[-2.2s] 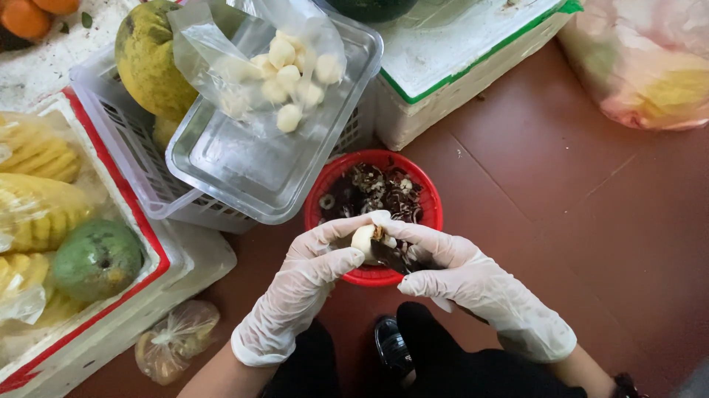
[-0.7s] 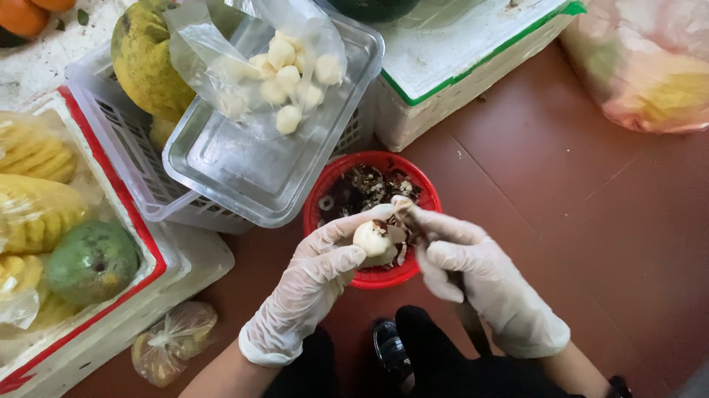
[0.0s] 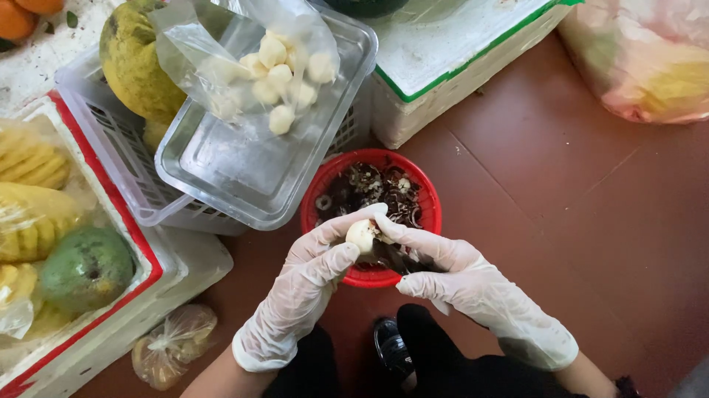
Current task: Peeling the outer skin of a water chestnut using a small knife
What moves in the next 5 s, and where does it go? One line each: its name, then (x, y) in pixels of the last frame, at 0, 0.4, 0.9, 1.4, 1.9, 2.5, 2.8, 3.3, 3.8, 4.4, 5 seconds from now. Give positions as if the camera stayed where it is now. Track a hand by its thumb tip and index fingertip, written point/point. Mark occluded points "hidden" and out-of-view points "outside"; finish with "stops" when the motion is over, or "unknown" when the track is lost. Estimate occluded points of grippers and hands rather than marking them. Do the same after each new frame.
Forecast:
small dark knife: (427, 271) (427, 271) (434, 280) (437, 290) (431, 277) (434, 274) (447, 282) (430, 267) (460, 279) (426, 271) (427, 267)
water chestnut: (362, 235) (363, 235) (367, 238) (366, 237) (368, 239) (375, 239) (376, 238) (378, 239) (377, 232) (369, 229) (366, 219)
left hand: (355, 249)/(376, 210) (357, 252)/(376, 209) (366, 243)/(387, 216) (358, 247)/(384, 214) (363, 252)/(387, 214) (369, 249)/(393, 214) (367, 248)/(392, 213) (373, 251)/(393, 212) (366, 254)/(387, 198) (357, 242)/(375, 205) (356, 228)/(372, 194)
right hand: (400, 283)/(382, 222) (402, 280)/(387, 223) (404, 277)/(387, 230) (407, 283)/(383, 219) (403, 285)/(387, 224) (407, 275)/(390, 225) (420, 272)/(393, 232) (405, 278)/(389, 222) (429, 251)/(404, 190) (404, 288)/(385, 211) (401, 284)/(388, 223)

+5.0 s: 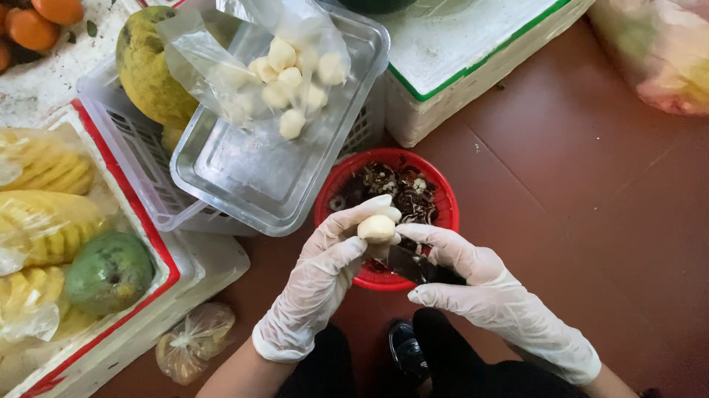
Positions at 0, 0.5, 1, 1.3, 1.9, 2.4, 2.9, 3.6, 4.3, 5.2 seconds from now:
small dark knife: (441, 279) (436, 270) (465, 278) (458, 276) (428, 262) (463, 267) (427, 266) (427, 269) (459, 282) (459, 283)
water chestnut: (377, 229) (384, 231) (378, 231) (370, 225) (379, 228) (381, 237) (372, 234) (380, 238) (360, 243) hidden
left hand: (366, 239)/(383, 202) (377, 247)/(390, 204) (365, 236)/(391, 207) (350, 229)/(381, 198) (365, 228)/(386, 211) (367, 232)/(398, 206) (360, 230)/(389, 203) (374, 234)/(397, 204) (334, 237)/(358, 162) (268, 128)/(285, 24)
right hand: (414, 296)/(401, 231) (408, 287)/(405, 213) (442, 261)/(427, 195) (426, 261)/(427, 193) (398, 278)/(392, 206) (449, 214)/(428, 177) (406, 284)/(399, 207) (405, 280)/(400, 199) (426, 239)/(409, 208) (431, 235)/(416, 208)

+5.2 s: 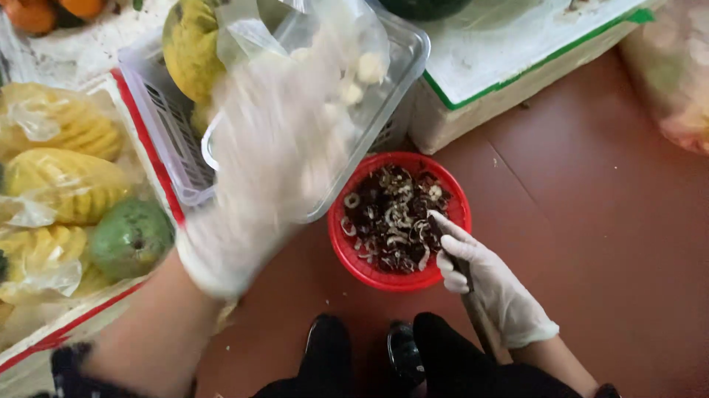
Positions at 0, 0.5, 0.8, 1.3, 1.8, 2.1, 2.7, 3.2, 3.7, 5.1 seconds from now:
small dark knife: (468, 290) (474, 288) (461, 282) (470, 272) (464, 311) (483, 345) (495, 378) (477, 299) (443, 280) (431, 278)
water chestnut: hidden hidden hidden (393, 208) (399, 248) (396, 287) (402, 313) (406, 301) (371, 255) (370, 225)
left hand: (315, 113)/(348, 15) (357, 236)/(362, 238) (370, 205)/(373, 179) (390, 228)/(394, 177) (397, 283)/(412, 214) (381, 321)/(415, 241) (388, 340)/(421, 269) (402, 320)/(435, 269) (361, 264)/(387, 223) (366, 258)/(367, 191)
right hand: (446, 240)/(432, 213) (461, 230)/(441, 252) (444, 239)/(430, 218) (448, 225)/(441, 188) (447, 336)/(428, 235) (447, 374)/(425, 257) outside/(421, 267) (446, 323)/(432, 232) (414, 303)/(396, 225) (407, 297)/(394, 214)

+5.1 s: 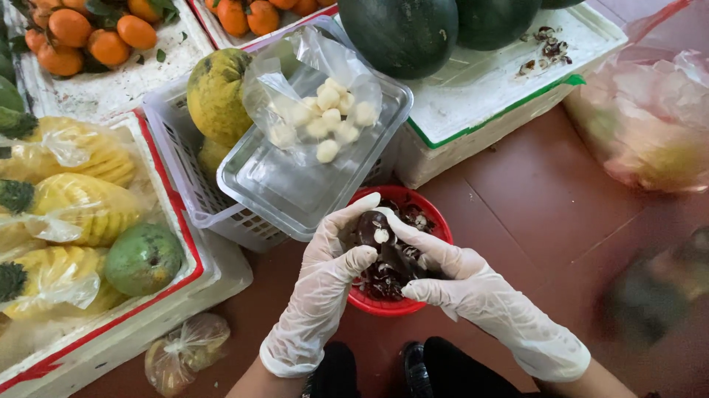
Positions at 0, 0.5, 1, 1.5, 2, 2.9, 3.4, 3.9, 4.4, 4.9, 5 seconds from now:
small dark knife: (427, 276) (429, 270) (431, 272) (431, 272) (438, 266) (464, 292) (443, 272) (435, 273) (436, 271) (445, 279) (462, 287)
water chestnut: (374, 229) (373, 233) (376, 244) (374, 250) (385, 232) (394, 237) (385, 231) stops
left hand: (373, 253)/(370, 202) (373, 255)/(371, 206) (360, 247)/(393, 220) (355, 228)/(406, 244) (374, 240)/(387, 212) (377, 239)/(395, 207) (362, 219)/(395, 203) (368, 217)/(402, 208) (373, 217)/(404, 209) (370, 217)/(399, 199) (368, 216)/(401, 200)
right hand: (406, 293)/(392, 224) (408, 286)/(397, 229) (415, 295)/(401, 240) (414, 295)/(401, 243) (413, 281)/(402, 226) (436, 276)/(398, 223) (423, 284)/(419, 212) (417, 293)/(404, 239) (424, 296)/(407, 241) (418, 275)/(405, 232) (432, 262)/(412, 216)

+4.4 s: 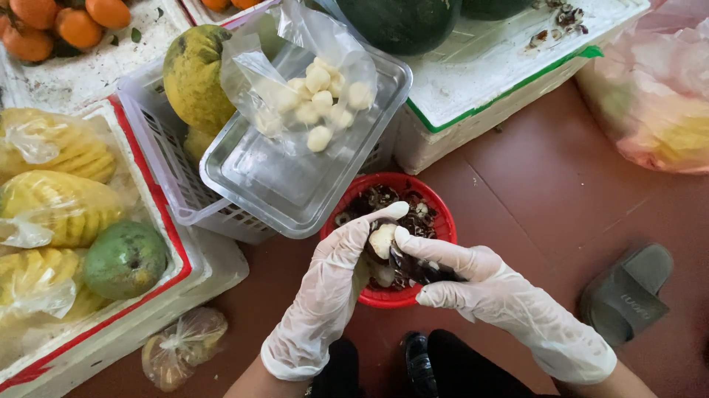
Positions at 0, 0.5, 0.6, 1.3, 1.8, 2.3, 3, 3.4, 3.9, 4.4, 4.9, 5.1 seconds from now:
small dark knife: (438, 273) (447, 281) (466, 292) (441, 284) (448, 271) (450, 269) (478, 286) (500, 306) (490, 280) (481, 271) (473, 277) (471, 279)
water chestnut: (383, 239) (385, 235) (383, 236) (383, 243) (386, 241) (387, 242) (410, 235) (419, 233) (426, 203) (416, 211) (408, 218) (406, 221)
left hand: (366, 219)/(402, 207) (363, 218)/(396, 195) (360, 217)/(398, 196) (358, 224)/(397, 205) (362, 225)/(403, 209) (365, 224)/(411, 212) (409, 258)/(410, 205) (411, 248)/(440, 207) (414, 203)/(422, 179) (395, 197)/(405, 180) (387, 201)/(404, 190) (389, 196)/(409, 188)
right hand: (425, 301)/(405, 240) (417, 279)/(403, 229) (433, 265)/(411, 212) (421, 300)/(407, 227) (422, 290)/(411, 232) (427, 289)/(417, 233) (445, 277)/(436, 218) (463, 288)/(434, 203) (443, 255)/(443, 201) (434, 253)/(440, 197) (430, 257)/(431, 206) (428, 263)/(428, 205)

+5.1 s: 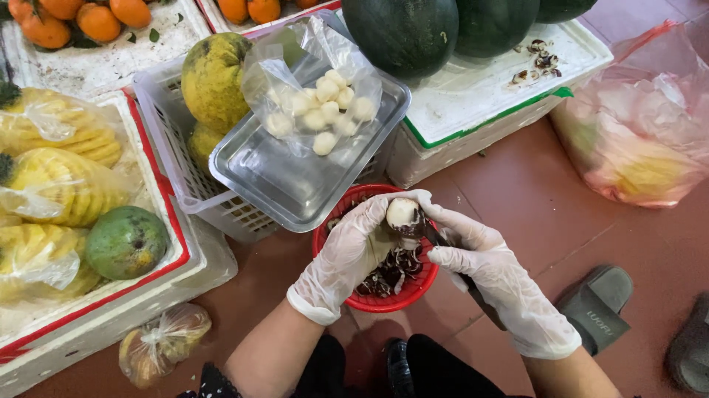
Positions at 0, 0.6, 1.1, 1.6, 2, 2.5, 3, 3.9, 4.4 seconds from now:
small dark knife: (459, 270) (455, 257) (454, 259) (460, 269) (451, 254) (456, 267) (456, 264) (460, 272) (462, 289)
water chestnut: (404, 214) (405, 207) (404, 213) (404, 224) (402, 218) (400, 224) (406, 212) (405, 218) (406, 229)
left hand: (392, 190)/(409, 186) (405, 198)/(412, 181) (397, 191)/(408, 184) (401, 197)/(421, 197) (404, 205)/(412, 197) (406, 208)/(420, 200) (411, 209)/(416, 186) (403, 210)/(416, 194) (402, 219)/(414, 209)
right hand: (422, 254)/(423, 204) (421, 241)/(426, 201) (417, 247)/(423, 206) (421, 255)/(423, 209) (423, 250)/(428, 213) (421, 258)/(425, 217) (425, 252)/(429, 215) (427, 257)/(428, 210) (441, 244)/(423, 221)

